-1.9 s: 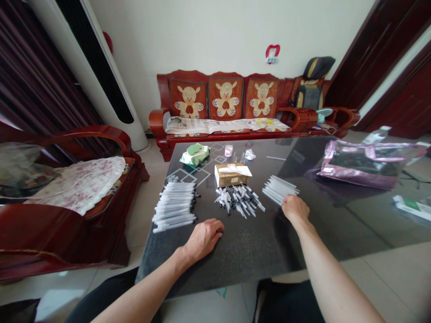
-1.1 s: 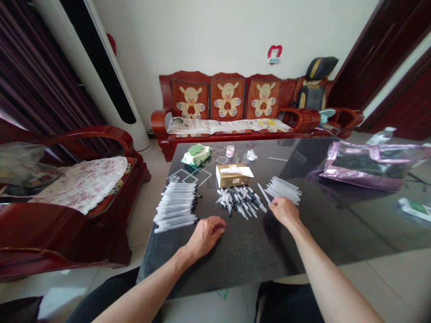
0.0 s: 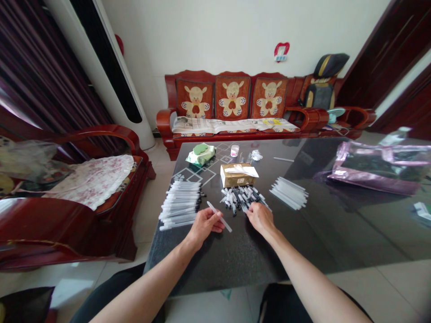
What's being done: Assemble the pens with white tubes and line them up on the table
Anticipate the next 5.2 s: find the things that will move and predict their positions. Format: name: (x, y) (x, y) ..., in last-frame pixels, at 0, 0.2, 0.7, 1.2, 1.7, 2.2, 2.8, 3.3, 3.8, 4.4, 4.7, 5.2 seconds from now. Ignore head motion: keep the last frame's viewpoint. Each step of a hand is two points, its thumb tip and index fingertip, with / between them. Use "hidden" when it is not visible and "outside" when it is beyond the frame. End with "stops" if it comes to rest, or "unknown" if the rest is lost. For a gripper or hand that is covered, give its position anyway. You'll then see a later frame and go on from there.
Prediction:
translucent white pen tube: (220, 216) (218, 214) (199, 197) (203, 200) (206, 202) (219, 214) (220, 216) (219, 216) (218, 215) (213, 208) (212, 207) (209, 206)
thin pen refill: hidden (246, 209) (247, 224) (244, 227) (243, 228) (236, 227) hidden hidden hidden hidden hidden hidden
black and white pen part: hidden hidden hidden hidden hidden hidden hidden hidden hidden (245, 207) (238, 215) (250, 209)
left hand: (223, 212)/(222, 216) (220, 210)/(220, 214) (200, 196)/(202, 196) (204, 197)/(205, 198) (207, 200)/(209, 201) (219, 210)/(221, 212) (221, 213)/(222, 214) (219, 212)/(219, 213) (219, 212)/(219, 212) (213, 206)/(213, 206) (212, 205)/(212, 205) (209, 204)/(209, 203)
right hand: (248, 210)/(250, 214) (252, 210)/(252, 215) (248, 225)/(249, 226) (245, 228)/(247, 230) (243, 228)/(245, 230) (236, 228)/(237, 226) (245, 212)/(245, 214) (260, 203)/(258, 205) (251, 208)/(253, 209) (245, 209)/(249, 210) (240, 218)/(240, 215) (252, 208)/(252, 208)

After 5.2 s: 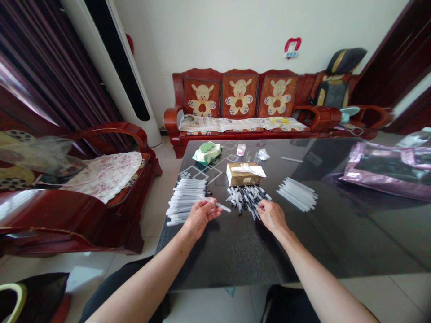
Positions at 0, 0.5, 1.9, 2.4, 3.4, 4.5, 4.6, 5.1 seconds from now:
right hand: (259, 207)/(258, 208) (240, 213)/(239, 217) (238, 215)/(237, 211) (238, 214)/(237, 211) (238, 208)/(236, 215) (237, 212)/(236, 218) stops

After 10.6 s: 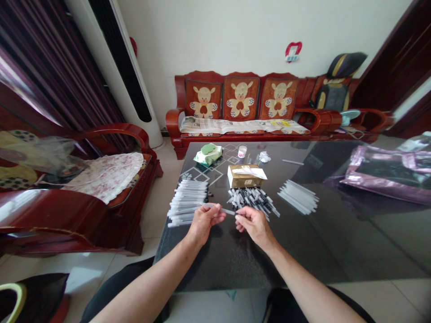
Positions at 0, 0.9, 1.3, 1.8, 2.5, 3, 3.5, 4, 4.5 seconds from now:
translucent white pen tube: (220, 209) (220, 209) (220, 209) (221, 210) (221, 211) (221, 215) (257, 202) (256, 203) (253, 210)
left hand: (221, 206)/(221, 207) (221, 206)/(221, 207) (221, 206)/(221, 207) (221, 207)/(222, 207) (221, 208)/(222, 209) (226, 214)/(226, 213) (230, 218)/(229, 216) stops
right hand: (237, 216)/(236, 217) (238, 215)/(236, 216) (239, 214)/(236, 216) (239, 215)/(237, 216) (238, 213)/(237, 223) (232, 225)/(233, 233) (258, 208)/(258, 213) (260, 210)/(261, 212) (252, 208)/(254, 212)

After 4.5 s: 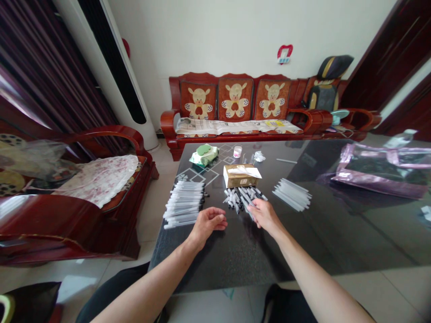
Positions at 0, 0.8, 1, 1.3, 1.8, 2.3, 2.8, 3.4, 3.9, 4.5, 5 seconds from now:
translucent white pen tube: (249, 208) (231, 210) (232, 211) (232, 214) (228, 215) (224, 216) (223, 216) (221, 218) (221, 219) (221, 213) (209, 228)
left hand: (226, 215)/(225, 213) (216, 206)/(218, 202) (218, 208)/(217, 206) (216, 206)/(217, 205) (216, 206)/(218, 206) (213, 204)/(214, 203) (213, 204)/(214, 203) (213, 205)/(214, 203) (212, 206)/(213, 203) (209, 201)/(208, 205) (193, 191)/(193, 189)
right hand: (247, 206)/(249, 211) (238, 212)/(238, 223) (239, 215)/(239, 224) (239, 217)/(237, 225) (237, 219)/(236, 227) (232, 221)/(229, 225) (230, 223)/(227, 224) (225, 225)/(226, 229) (225, 222)/(223, 233) (232, 216)/(228, 221) (226, 226)/(226, 230)

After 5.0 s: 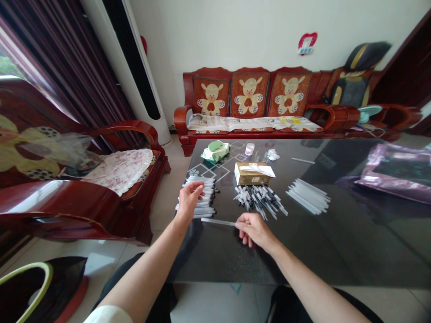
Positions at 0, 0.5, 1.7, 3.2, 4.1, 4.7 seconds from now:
translucent white pen tube: (220, 223) (219, 220) (187, 218) stops
thin pen refill: hidden hidden (280, 200) (240, 222) (237, 215) (237, 216)
left hand: (206, 186)/(205, 184) (222, 224)/(226, 219) (218, 220)/(219, 216) (232, 206)/(232, 209) (228, 203)/(228, 206) (229, 204)/(228, 207)
right hand: (236, 223)/(237, 226) (229, 219)/(226, 218) (285, 206)/(280, 205) (246, 226)/(247, 230) (270, 204)/(268, 205) (277, 197)/(274, 193)

